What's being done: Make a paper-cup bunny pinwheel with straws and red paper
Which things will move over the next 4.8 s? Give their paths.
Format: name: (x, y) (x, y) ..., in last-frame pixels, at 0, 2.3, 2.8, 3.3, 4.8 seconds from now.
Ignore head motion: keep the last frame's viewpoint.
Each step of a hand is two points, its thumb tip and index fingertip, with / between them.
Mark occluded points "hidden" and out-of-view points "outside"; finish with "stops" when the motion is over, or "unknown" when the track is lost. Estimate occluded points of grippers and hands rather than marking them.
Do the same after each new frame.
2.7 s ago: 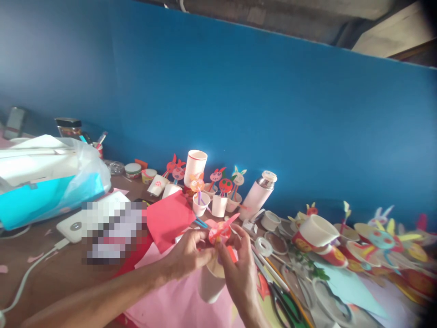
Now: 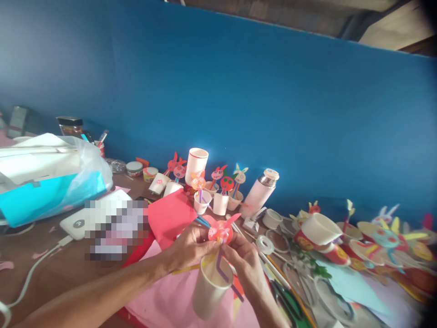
left hand: (223, 246)/(223, 251) (226, 252)/(213, 262) (227, 254)/(215, 262) (224, 246)/(218, 257) unknown
right hand: (223, 244)/(219, 241) (223, 246)/(219, 244) (226, 240)/(224, 250) (235, 234)/(226, 232) (226, 239)/(223, 245)

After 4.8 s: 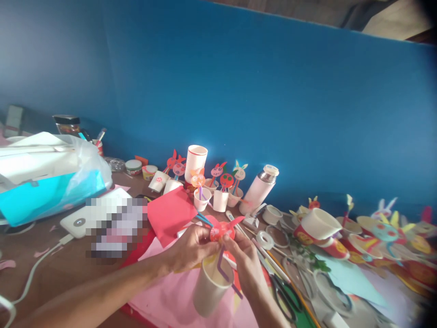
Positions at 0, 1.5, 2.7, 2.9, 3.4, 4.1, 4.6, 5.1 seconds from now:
paper cup with straws and red bunny head: (215, 271) (215, 255) (217, 257) (217, 258) (224, 254) (215, 262) (212, 261) (211, 262)
right hand: (226, 235)/(223, 241) (233, 234)/(230, 231) (218, 238)/(225, 238) (222, 237)/(226, 239) (232, 230)/(228, 233) (226, 236)/(223, 245) (227, 237)/(226, 249) (229, 237)/(228, 250)

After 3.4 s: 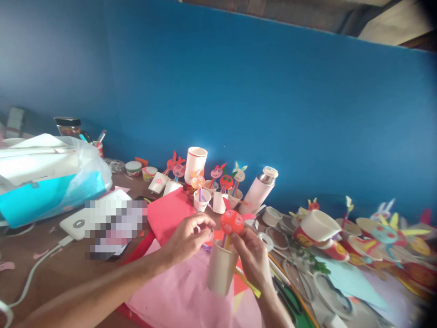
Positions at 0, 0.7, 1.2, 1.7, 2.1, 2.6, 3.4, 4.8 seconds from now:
paper cup with straws and red bunny head: (224, 255) (215, 263) (212, 263) (210, 264) (211, 262) (213, 263) (215, 265) (212, 262)
left hand: (213, 230)/(216, 229) (219, 235)/(222, 238) (220, 238)/(220, 241) (222, 240)/(220, 243) (222, 238)/(220, 243) (219, 237)/(215, 244) (223, 239)/(218, 246) (219, 239)/(217, 243)
right hand: (232, 231)/(228, 235) (225, 237)/(222, 246) (227, 238)/(225, 250) (228, 239)/(227, 252) (225, 239)/(223, 249) (222, 241)/(219, 245) (223, 240)/(222, 250) (220, 241)/(219, 248)

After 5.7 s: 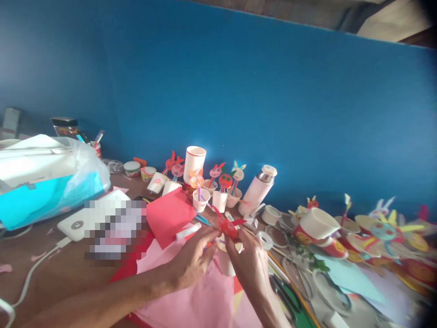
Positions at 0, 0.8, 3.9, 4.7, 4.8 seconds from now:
paper cup with straws and red bunny head: (226, 254) (211, 262) hidden (209, 261) (209, 261)
left hand: (218, 246)/(228, 232) (219, 238)/(222, 239) unknown
right hand: (231, 237)/(232, 244) (226, 246)/(216, 237) (228, 238)/(224, 236) (228, 241)/(221, 239) (227, 242)/(219, 239)

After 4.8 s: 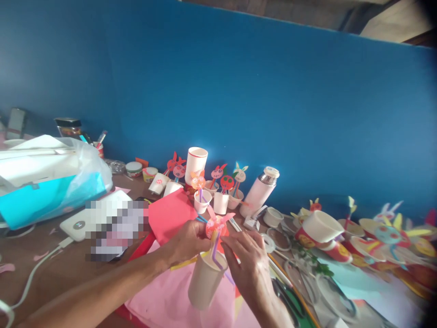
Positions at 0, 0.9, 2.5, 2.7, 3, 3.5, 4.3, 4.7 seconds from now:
left hand: (218, 245)/(220, 246) (218, 238)/(220, 236) (219, 228)/(221, 235) unknown
right hand: (229, 245)/(221, 242) (221, 228)/(218, 231) (235, 222)/(231, 224) (230, 229)/(226, 228) (229, 230)/(225, 232) (226, 232)/(225, 237) (226, 231)/(223, 232) (227, 233)/(225, 240)

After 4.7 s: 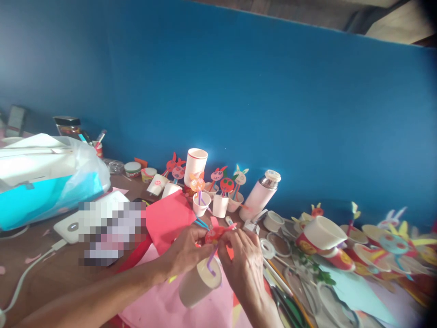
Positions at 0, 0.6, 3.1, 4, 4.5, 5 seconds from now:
paper cup with straws and red bunny head: (206, 272) (205, 273) (209, 277) (211, 281) (209, 269) (211, 272)
right hand: (225, 239)/(223, 246) (229, 236)/(225, 241) (219, 238)/(215, 234) (219, 236)/(216, 241) (235, 229)/(225, 230) (224, 234)/(221, 242)

